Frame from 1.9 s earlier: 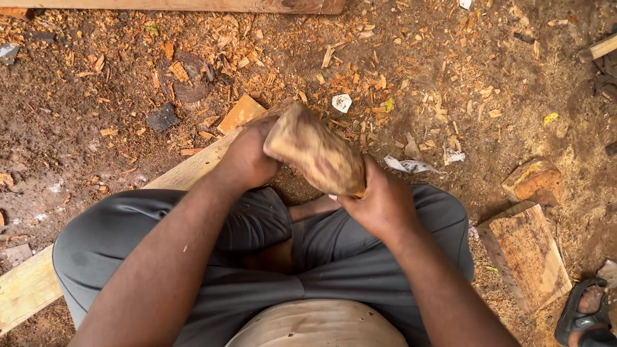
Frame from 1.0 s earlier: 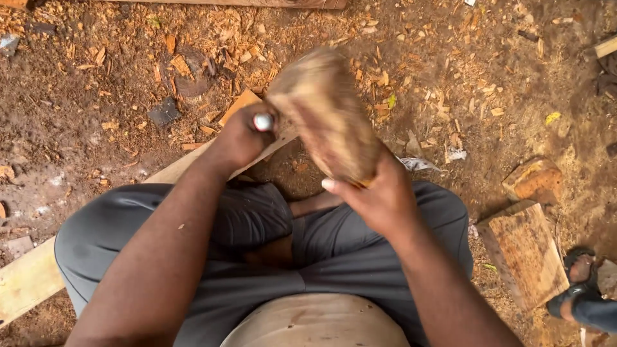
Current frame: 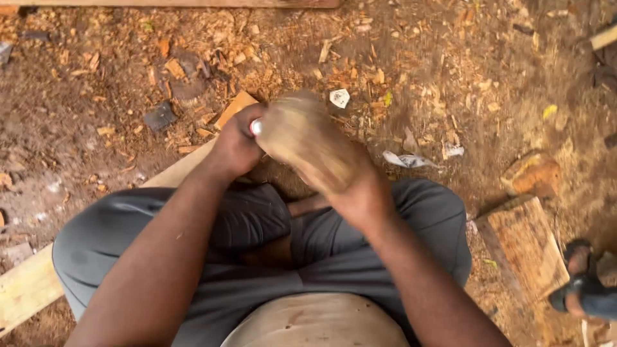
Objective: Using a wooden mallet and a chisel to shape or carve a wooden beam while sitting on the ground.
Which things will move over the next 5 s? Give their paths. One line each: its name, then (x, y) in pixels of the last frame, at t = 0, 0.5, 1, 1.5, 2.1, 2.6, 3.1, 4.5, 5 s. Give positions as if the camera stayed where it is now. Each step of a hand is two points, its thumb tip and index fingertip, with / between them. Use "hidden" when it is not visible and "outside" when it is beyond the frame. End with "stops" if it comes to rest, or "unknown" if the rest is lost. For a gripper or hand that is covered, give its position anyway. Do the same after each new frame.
wooden mallet: (310, 149) (360, 140) (318, 107) (300, 103) (342, 77) (341, 163) (356, 149) (365, 131) (308, 79)
metal-capped chisel: (256, 127) (241, 122) (251, 133) (248, 130) (248, 131) (258, 143) (213, 117) (245, 129) (252, 122)
left hand: (275, 144)/(275, 130) (259, 140)/(257, 126) (267, 148)/(263, 140) (261, 147)/(262, 133) (264, 147)/(261, 136) (268, 155)/(271, 143) (210, 87)/(211, 87) (281, 136)/(256, 140) (276, 134)/(258, 136)
right hand: (313, 182)/(333, 140) (333, 200)/(349, 158) (313, 174)/(326, 136) (312, 163)/(323, 120) (308, 161)/(333, 108) (324, 197)/(330, 192) (343, 159)/(344, 169) (335, 169)/(340, 159) (298, 161)/(307, 126)

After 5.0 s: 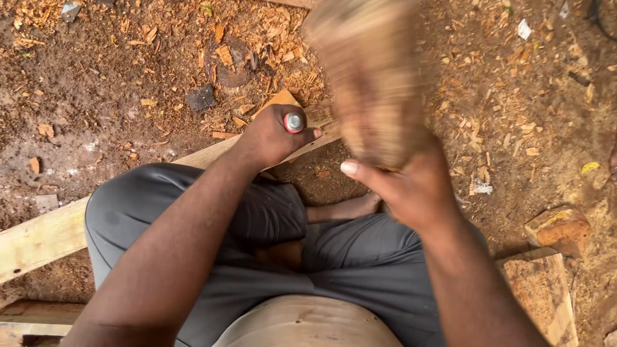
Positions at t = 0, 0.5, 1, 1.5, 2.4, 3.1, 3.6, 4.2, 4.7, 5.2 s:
wooden mallet: (371, 92) (447, 123) (324, 118) (307, 125) (297, 131) (355, 81) (306, 128) (389, 151) (379, 149) (387, 150)
metal-capped chisel: (293, 122) (294, 115) hidden hidden hidden (277, 124) (303, 114) (331, 103) (262, 129) (230, 81)
left hand: (315, 139)/(296, 138) (315, 131)/(298, 130) (312, 131)/(294, 134) (302, 130)/(300, 129) (302, 139)/(297, 125) (299, 135)/(292, 131) (297, 134)/(291, 131) (334, 116)/(324, 120) (284, 145)/(280, 134) (254, 74)/(244, 69)
right hand: (344, 172)/(359, 138) (348, 173)/(366, 154) (326, 153)/(353, 116) (329, 155)/(345, 117) (317, 153)/(335, 121) (358, 148)/(370, 121) (345, 151)/(351, 125) (383, 160)/(376, 174) (377, 161)/(367, 173) (384, 155)/(376, 169)

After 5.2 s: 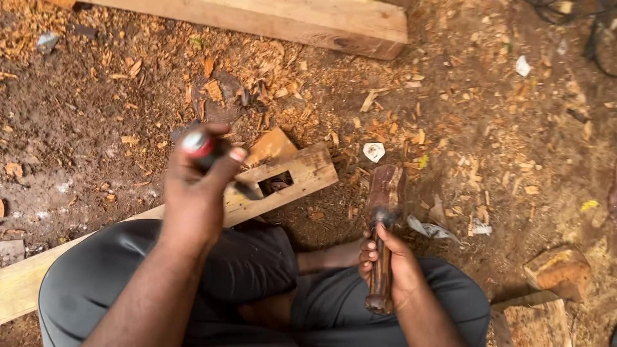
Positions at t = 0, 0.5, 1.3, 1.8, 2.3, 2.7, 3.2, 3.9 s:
wooden mallet: (385, 217) (373, 221) (374, 218) (377, 215) (409, 208) (320, 196) (329, 242) (398, 225)
metal-capped chisel: (214, 160) (254, 173) (254, 187) (255, 182) (264, 175) hidden hidden (276, 189)
left hand: (242, 152)/(231, 146) (294, 171)/(271, 179) (290, 187)/(273, 194) (292, 181)/(278, 188) (300, 179)/(282, 187) (305, 192)/(302, 165) (303, 191)/(302, 174) (312, 189)/(290, 195)
right hand: (382, 223)/(372, 235) (373, 228)/(361, 240) (372, 230)/(362, 241) (370, 228)/(363, 238) (366, 268)/(389, 223) (344, 265)/(372, 185) (334, 300)/(363, 233) (351, 298)/(368, 268)

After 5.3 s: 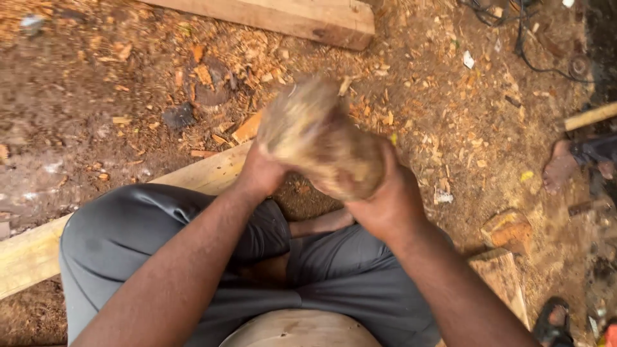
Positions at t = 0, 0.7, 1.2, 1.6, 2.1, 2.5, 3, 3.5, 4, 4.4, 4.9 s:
wooden mallet: (326, 147) (326, 152) (370, 187) (387, 170) (400, 135) (316, 133) (318, 106) (319, 115) (363, 131) (382, 204) (425, 232)
metal-capped chisel: hidden hidden (274, 125) (274, 128) (280, 133) (283, 137) (287, 142) (287, 145) (288, 145) (302, 152) (259, 134)
left hand: (303, 152)/(300, 138) (301, 157)/(299, 144) (299, 132)/(289, 119) (302, 137)/(287, 132) (307, 136)/(289, 137) (308, 140)/(293, 134) (312, 155)/(310, 135) (309, 159)/(308, 140) (310, 155)/(304, 142) (312, 163)/(306, 153) (284, 125)/(278, 128)
right hand: (333, 181)/(357, 132) (322, 191)/(346, 142) (352, 235)/(365, 195) (356, 221)/(364, 195) (346, 207)/(359, 178) (337, 167)/(352, 111) (340, 175)/(369, 111) (325, 184)/(358, 131) (327, 175)/(360, 123) (379, 245)/(399, 203) (414, 263)/(433, 253)

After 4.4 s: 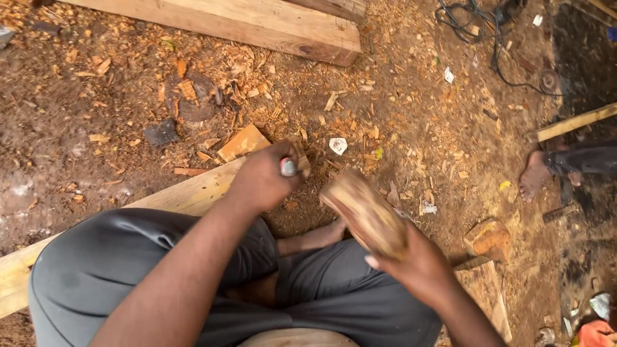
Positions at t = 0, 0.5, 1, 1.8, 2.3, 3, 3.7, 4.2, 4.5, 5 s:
wooden mallet: (368, 218) (409, 242) (410, 239) (310, 177) (381, 222) (401, 236) (340, 206) (390, 175) (386, 203) (307, 171)
metal-capped chisel: (288, 168) (245, 152) (252, 157) (253, 171) (227, 140) (244, 158) (254, 155) (263, 156) stops
left hand: (299, 179)/(293, 169) (270, 142)/(264, 145) (285, 156)/(266, 162) (277, 182)/(276, 165) (254, 138)/(248, 129) (267, 167)/(259, 157) (275, 174)/(277, 165) (273, 176)/(275, 163) (274, 176)/(278, 168) (291, 169)/(293, 151)
right hand: (367, 260)/(385, 216) (400, 274)/(418, 263) (396, 271)/(413, 252) (299, 220)/(322, 176) (379, 263)/(388, 223) (390, 263)/(405, 249) (352, 244)/(386, 196) (355, 238)/(369, 203) (341, 229)/(359, 188) (329, 202)/(348, 161)

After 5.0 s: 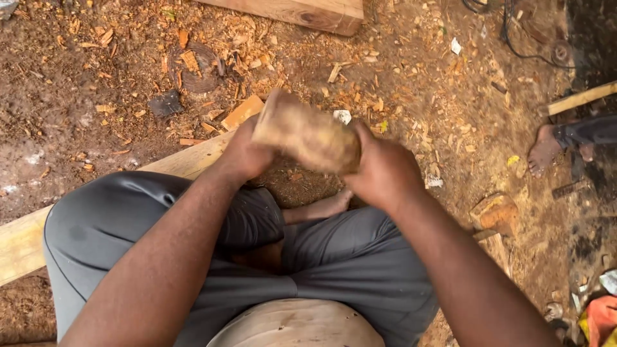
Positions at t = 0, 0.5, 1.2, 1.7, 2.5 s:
wooden mallet: (310, 137) (307, 109) (313, 107) (307, 121) (378, 172)
metal-capped chisel: (269, 129) (272, 126) (276, 123) (262, 127) (251, 94)
left hand: (295, 140)/(297, 121) (290, 139)/(293, 123) (291, 139)/(292, 127) (279, 138)/(280, 117) (262, 111)/(260, 84)
right hand: (333, 169)/(353, 126) (328, 170)/(348, 130) (324, 168)/(345, 134) (318, 184)/(336, 138) (348, 214)/(357, 202)

